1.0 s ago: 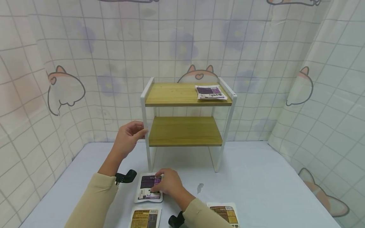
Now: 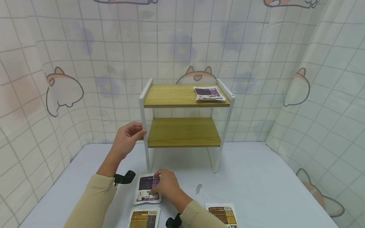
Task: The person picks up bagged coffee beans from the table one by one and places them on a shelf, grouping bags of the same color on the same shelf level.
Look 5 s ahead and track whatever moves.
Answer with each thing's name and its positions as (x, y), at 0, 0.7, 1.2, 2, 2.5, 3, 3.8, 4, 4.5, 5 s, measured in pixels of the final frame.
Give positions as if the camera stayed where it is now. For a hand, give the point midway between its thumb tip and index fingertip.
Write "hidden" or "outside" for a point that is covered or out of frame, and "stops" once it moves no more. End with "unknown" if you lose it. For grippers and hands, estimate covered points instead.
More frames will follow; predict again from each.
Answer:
purple and white coffee bag: (148, 189) (147, 190) (147, 190) (145, 191) (146, 191) (147, 189) (151, 188) (152, 187) (155, 186) (158, 184)
right hand: (153, 182) (152, 182) (151, 183) (150, 185) (151, 184) (152, 182) (155, 181) (157, 180) (160, 180) (162, 178)

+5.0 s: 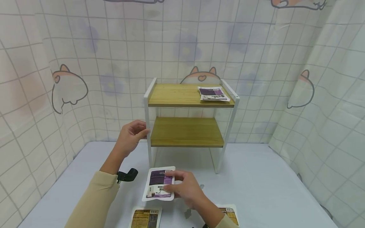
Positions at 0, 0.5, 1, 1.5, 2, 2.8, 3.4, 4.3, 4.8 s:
purple and white coffee bag: (160, 184) (163, 183) (166, 182) (169, 179) (172, 176) (171, 170) (171, 161) (172, 146) (172, 140)
right hand: (164, 178) (167, 177) (170, 176) (175, 174) (177, 171) (176, 164) (176, 157) (178, 142) (178, 137)

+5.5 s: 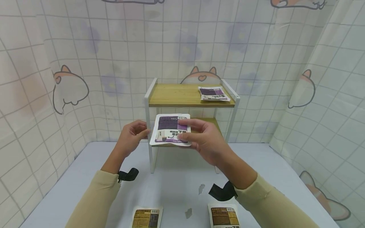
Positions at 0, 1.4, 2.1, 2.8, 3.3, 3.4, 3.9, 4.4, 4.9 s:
purple and white coffee bag: (172, 130) (171, 112) (170, 108) (169, 107) (170, 106) (170, 106) (170, 104) (169, 102) (170, 100)
right hand: (178, 127) (178, 109) (176, 106) (175, 105) (174, 106) (174, 106) (173, 105) (173, 103) (174, 102)

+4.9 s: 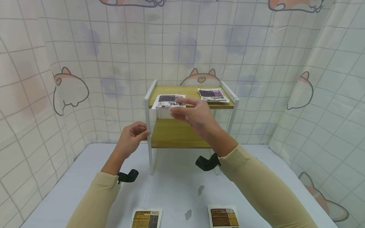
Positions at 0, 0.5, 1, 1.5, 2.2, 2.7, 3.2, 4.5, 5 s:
right hand: (174, 103) (174, 103) (173, 102) (172, 103) (171, 103) (171, 103) (171, 102) (174, 110) (178, 131)

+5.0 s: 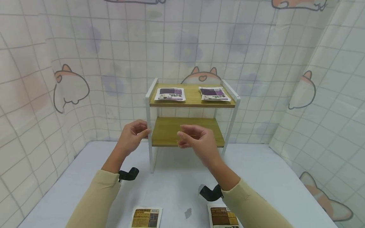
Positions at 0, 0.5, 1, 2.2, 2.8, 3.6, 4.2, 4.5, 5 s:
right hand: (179, 130) (185, 145) (190, 157) (208, 183) (216, 195) (220, 209) (221, 211) stops

